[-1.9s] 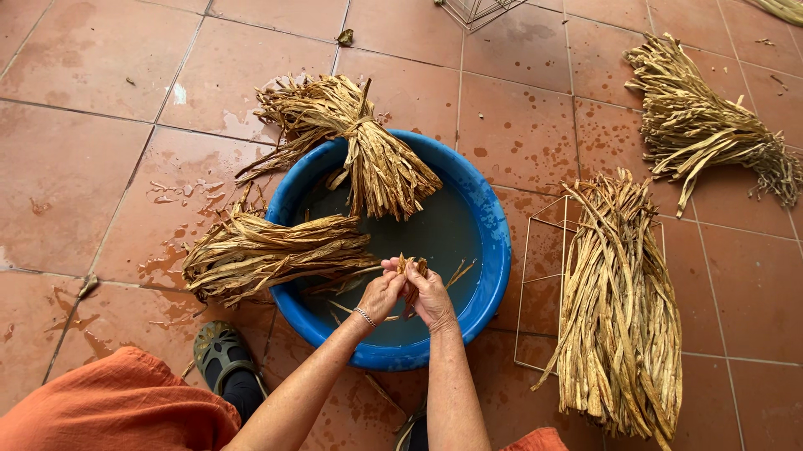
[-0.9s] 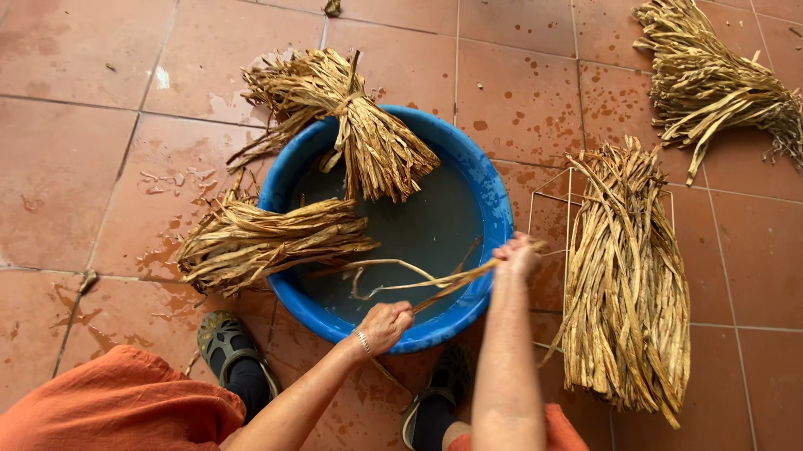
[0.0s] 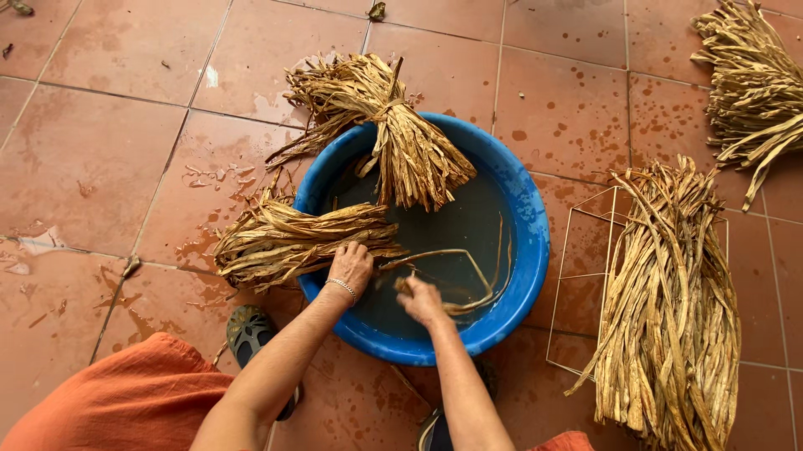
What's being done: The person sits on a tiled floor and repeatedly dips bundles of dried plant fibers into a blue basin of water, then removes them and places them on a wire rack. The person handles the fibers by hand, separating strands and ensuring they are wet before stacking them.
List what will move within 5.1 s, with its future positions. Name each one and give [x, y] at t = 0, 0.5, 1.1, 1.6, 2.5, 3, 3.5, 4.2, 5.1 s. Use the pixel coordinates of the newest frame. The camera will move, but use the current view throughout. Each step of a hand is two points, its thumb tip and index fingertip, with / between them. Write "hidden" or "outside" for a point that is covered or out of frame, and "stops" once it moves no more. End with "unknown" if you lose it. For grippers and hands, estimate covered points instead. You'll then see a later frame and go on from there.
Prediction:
handful of dried plant fiber strands: [454, 304] [440, 275] [447, 279] [454, 293] [527, 289] [497, 271] [459, 300] [460, 280] [455, 266]
left hand: [367, 263]/[368, 258] [391, 257]/[388, 256] [440, 270]/[443, 284] [436, 310]/[440, 326] [421, 341]/[417, 354] [380, 303]/[382, 296] [377, 280]/[351, 275] [398, 265]/[395, 262] [443, 273]/[444, 292]
right hand: [397, 297]/[401, 285] [430, 261]/[421, 262] [443, 261]/[429, 262] [473, 262]/[466, 264] [610, 254]/[603, 248] [584, 238]/[575, 235] [428, 282]/[430, 281] [462, 245]/[451, 251] [452, 251]/[443, 257]

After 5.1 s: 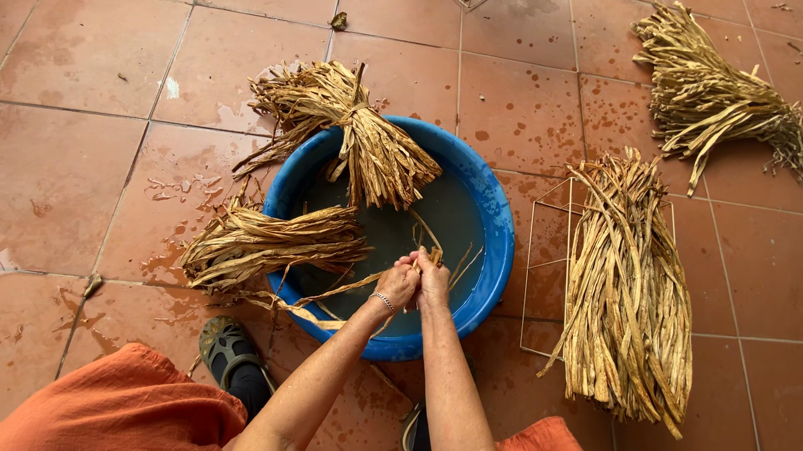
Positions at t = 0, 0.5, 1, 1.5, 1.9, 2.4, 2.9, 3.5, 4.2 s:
handful of dried plant fiber strands: [427, 263] [445, 293] [484, 283] [506, 277] [495, 259] [441, 262] [435, 263] [461, 285] [517, 264]
left hand: [415, 271]/[417, 289] [428, 314]/[422, 318] [413, 331]/[406, 335] [357, 312]/[356, 318] [384, 308]/[388, 280] [391, 272]/[392, 268] [422, 258]/[427, 254] [439, 304]/[443, 303] [399, 329]/[398, 332]
right hand: [424, 250]/[415, 256] [488, 247]/[479, 251] [556, 242]/[544, 240] [621, 243]/[608, 237] [579, 227]/[571, 220] [424, 256]/[429, 252] [426, 257]/[417, 256] [508, 250]/[500, 254] [628, 238]/[629, 240]

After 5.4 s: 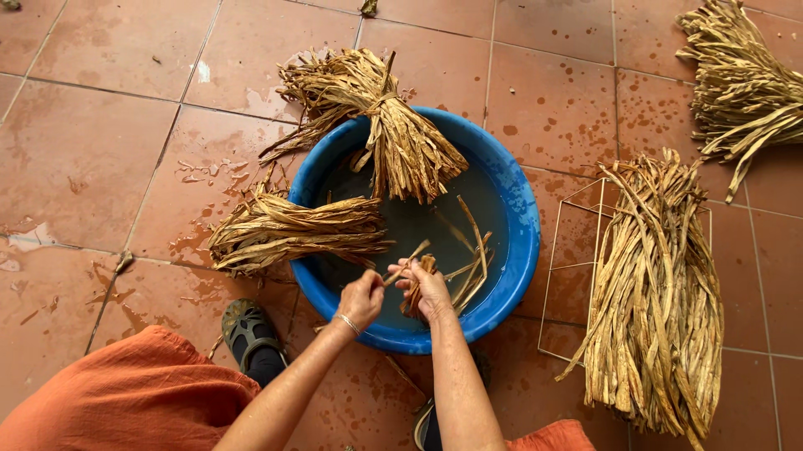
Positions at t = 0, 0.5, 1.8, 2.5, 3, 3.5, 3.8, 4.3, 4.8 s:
handful of dried plant fiber strands: [437, 278] [440, 269] [506, 265] [494, 238] [470, 280] [451, 268] [456, 264] [475, 286] [541, 276]
left hand: [381, 286]/[378, 282] [409, 272]/[404, 260] [412, 324]/[410, 331] [356, 262]/[361, 253] [359, 247]/[364, 240] [428, 261]/[429, 270] [435, 261]/[433, 265] [440, 319]/[439, 331] [420, 338]/[416, 347]
right hand: [414, 259]/[403, 261] [419, 256]/[414, 253] [583, 229]/[577, 228] [460, 218]/[465, 211] [419, 253]/[412, 254] [437, 247]/[433, 245] [438, 248]/[432, 248] [516, 251]/[511, 253] [614, 253]/[615, 248]

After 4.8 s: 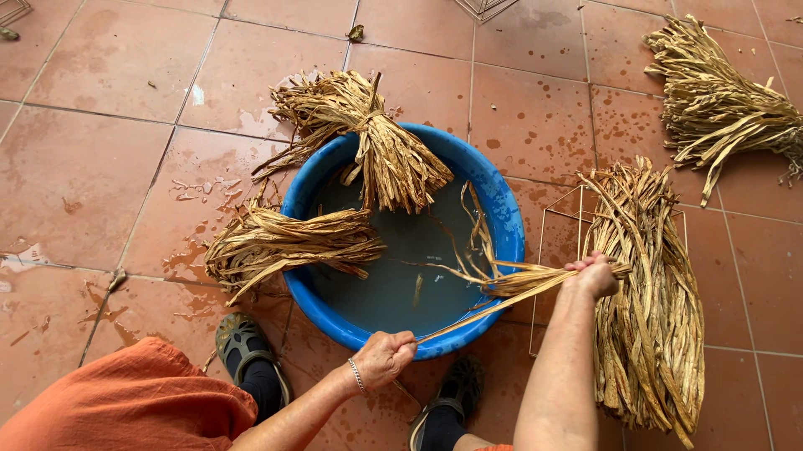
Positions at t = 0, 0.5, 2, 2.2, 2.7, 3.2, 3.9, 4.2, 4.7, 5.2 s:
handful of dried plant fiber strands: [527, 281] [532, 275] [444, 280] [435, 274] [448, 281] [500, 290] [481, 265] [460, 294] [461, 288] [439, 273]
left hand: [412, 344]/[408, 353] [372, 308]/[371, 314] [399, 305]/[394, 296] [409, 275]/[412, 279] [420, 304]/[421, 310] [408, 328]/[405, 335] [355, 299]/[362, 285] [341, 257]/[340, 254] [339, 259]/[340, 256] [400, 287]/[396, 283]
right hand: [595, 257]/[595, 252] [632, 255]/[630, 256] [433, 256]/[428, 255] [421, 261]/[412, 261] [468, 257]/[460, 260] [566, 256]/[555, 256] [512, 225]/[508, 224] [413, 297]/[398, 287] [408, 274]/[411, 273] [430, 252]/[426, 251]

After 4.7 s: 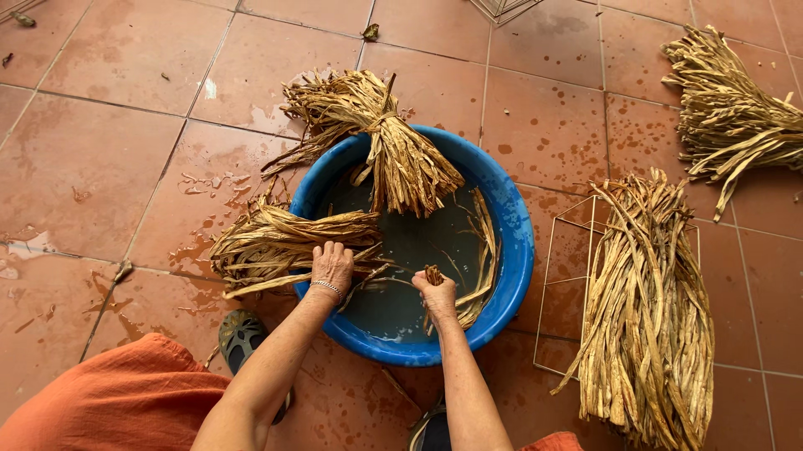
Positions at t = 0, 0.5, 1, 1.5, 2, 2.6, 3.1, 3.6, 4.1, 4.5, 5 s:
handful of dried plant fiber strands: [467, 294] [446, 279] [451, 279] [471, 293] [499, 294] [547, 294] [510, 280] [467, 302] [468, 287] [460, 275] [470, 281]
left hand: [346, 260]/[347, 257] [406, 291]/[402, 287] [433, 273]/[432, 270] [449, 309]/[449, 316] [444, 333]/[442, 342] [411, 346]/[409, 357] [379, 308]/[374, 309] [378, 280]/[374, 276] [388, 254]/[386, 251] [441, 269]/[438, 274] [453, 289]/[458, 290]
right hand: [414, 277]/[417, 277] [437, 257]/[434, 256] [435, 261]/[432, 264] [499, 260]/[492, 264] [558, 260]/[552, 259] [642, 284]/[644, 277] [593, 247]/[581, 249] [414, 312]/[400, 301] [433, 269]/[433, 271] [445, 261]/[436, 262] [481, 257]/[475, 261]

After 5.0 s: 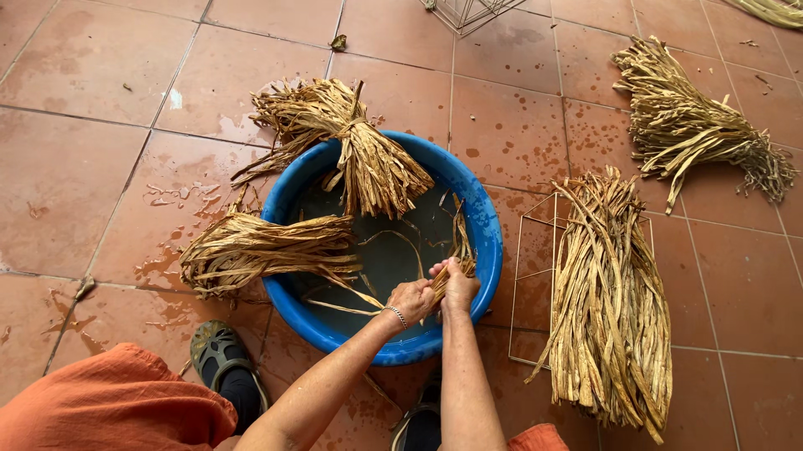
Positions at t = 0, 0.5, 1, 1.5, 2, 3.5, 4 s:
handful of dried plant fiber strands: [443, 281] [467, 291] [490, 290] [510, 283] [482, 268] [431, 271] [446, 288]
left hand: [427, 289]/[432, 290] [429, 313]/[429, 319] [406, 340]/[405, 350] [377, 352]/[373, 361] [360, 325]/[355, 297] [406, 271]/[404, 272] [421, 311]/[420, 317]
right hand: [452, 257]/[447, 261] [502, 255]/[496, 259] [547, 260]/[542, 260] [584, 260]/[584, 256] [553, 222]/[543, 228] [411, 257]/[406, 259] [463, 259]/[459, 263]

